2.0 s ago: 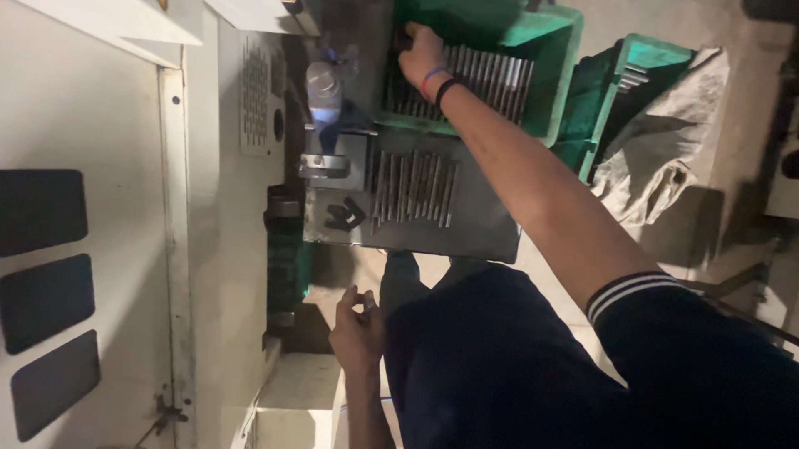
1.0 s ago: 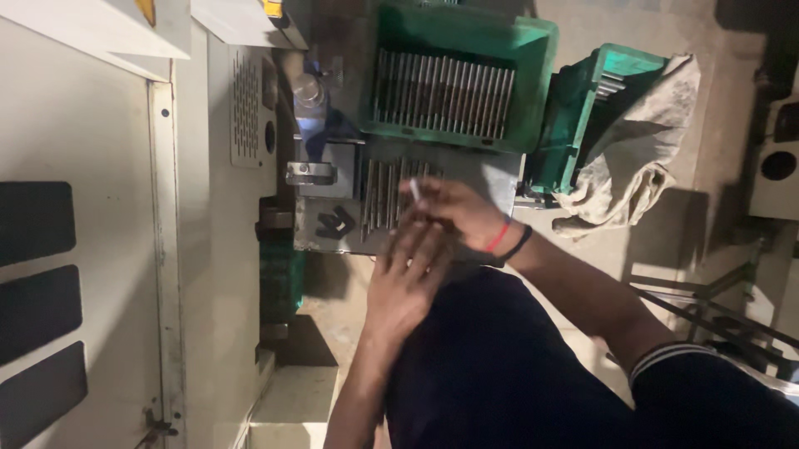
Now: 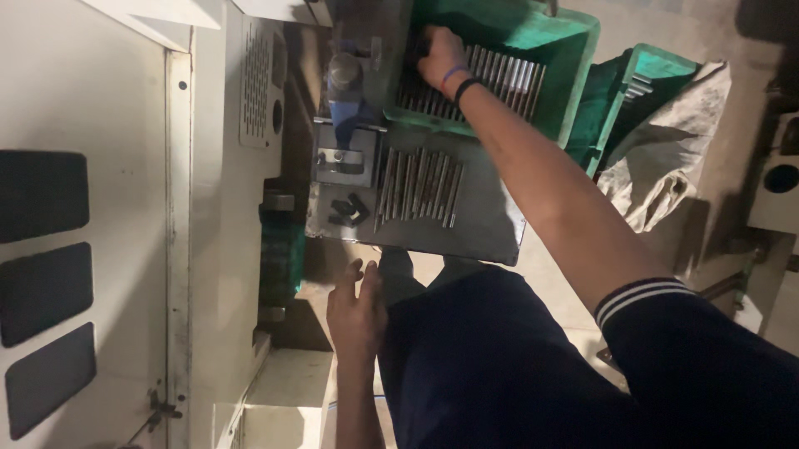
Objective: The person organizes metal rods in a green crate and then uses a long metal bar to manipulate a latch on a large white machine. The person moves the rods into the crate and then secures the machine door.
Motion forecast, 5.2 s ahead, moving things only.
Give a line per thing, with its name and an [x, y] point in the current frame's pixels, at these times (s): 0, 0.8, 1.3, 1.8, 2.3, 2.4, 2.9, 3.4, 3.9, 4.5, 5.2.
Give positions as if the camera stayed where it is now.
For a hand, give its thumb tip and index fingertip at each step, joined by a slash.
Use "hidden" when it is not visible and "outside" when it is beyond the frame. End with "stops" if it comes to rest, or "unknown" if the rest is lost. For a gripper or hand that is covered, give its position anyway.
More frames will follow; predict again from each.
dark steel rod: hidden [419, 72] [425, 75] [486, 165] [459, 212] [451, 214] [426, 244] stops
dark steel rod: hidden [423, 73] [428, 76] [490, 165] [469, 198] [461, 203] [446, 253] [343, 354] outside outside outside
left hand: [376, 281]/[373, 262] [376, 281]/[371, 263] [382, 276]/[380, 257] [372, 296]/[366, 283] [313, 365]/[305, 359] [319, 383]/[310, 376] outside outside outside outside outside
right hand: [423, 58]/[423, 39] [422, 85]/[426, 39] [424, 91]/[431, 43] [472, 159]/[479, 143] [460, 193]/[475, 190] [451, 196]/[465, 188] [443, 241]/[457, 209] [379, 353]/[380, 326] outside outside outside

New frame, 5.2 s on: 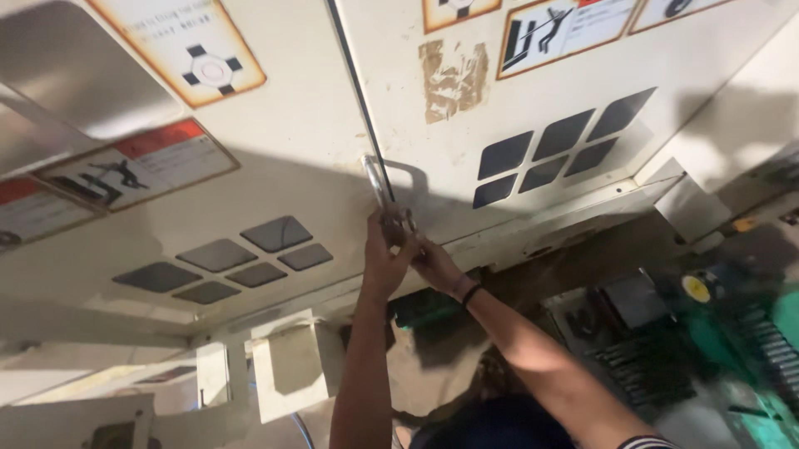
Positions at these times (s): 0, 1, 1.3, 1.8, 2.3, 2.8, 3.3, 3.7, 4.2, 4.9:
right hand: [406, 255]/[398, 232] [405, 259]/[400, 230] [408, 254]/[408, 238] [406, 259]/[412, 237] [409, 258]/[415, 239] [408, 256]/[414, 240] stops

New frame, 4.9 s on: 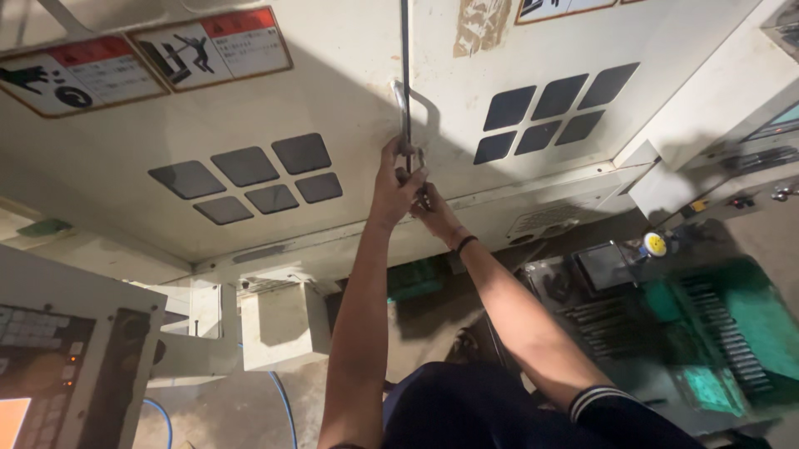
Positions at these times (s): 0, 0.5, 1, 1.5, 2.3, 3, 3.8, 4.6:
dark steel rod: [422, 200] [423, 211] [435, 214] [429, 214] [428, 202] [425, 190] [421, 200] [421, 198]
left hand: [423, 173]/[403, 138] [421, 174]/[400, 138] [439, 220]/[412, 176] [439, 241]/[440, 224] [431, 217]/[425, 205] [430, 119]/[420, 129] [438, 120]/[417, 138] [440, 119]/[416, 139]
right hand: [410, 207]/[413, 188] [414, 191]/[410, 191] [417, 183]/[416, 191] [417, 190]/[420, 188] [410, 180]/[417, 186] [420, 154]/[418, 179] [417, 173]/[418, 177] [418, 156]/[421, 178]

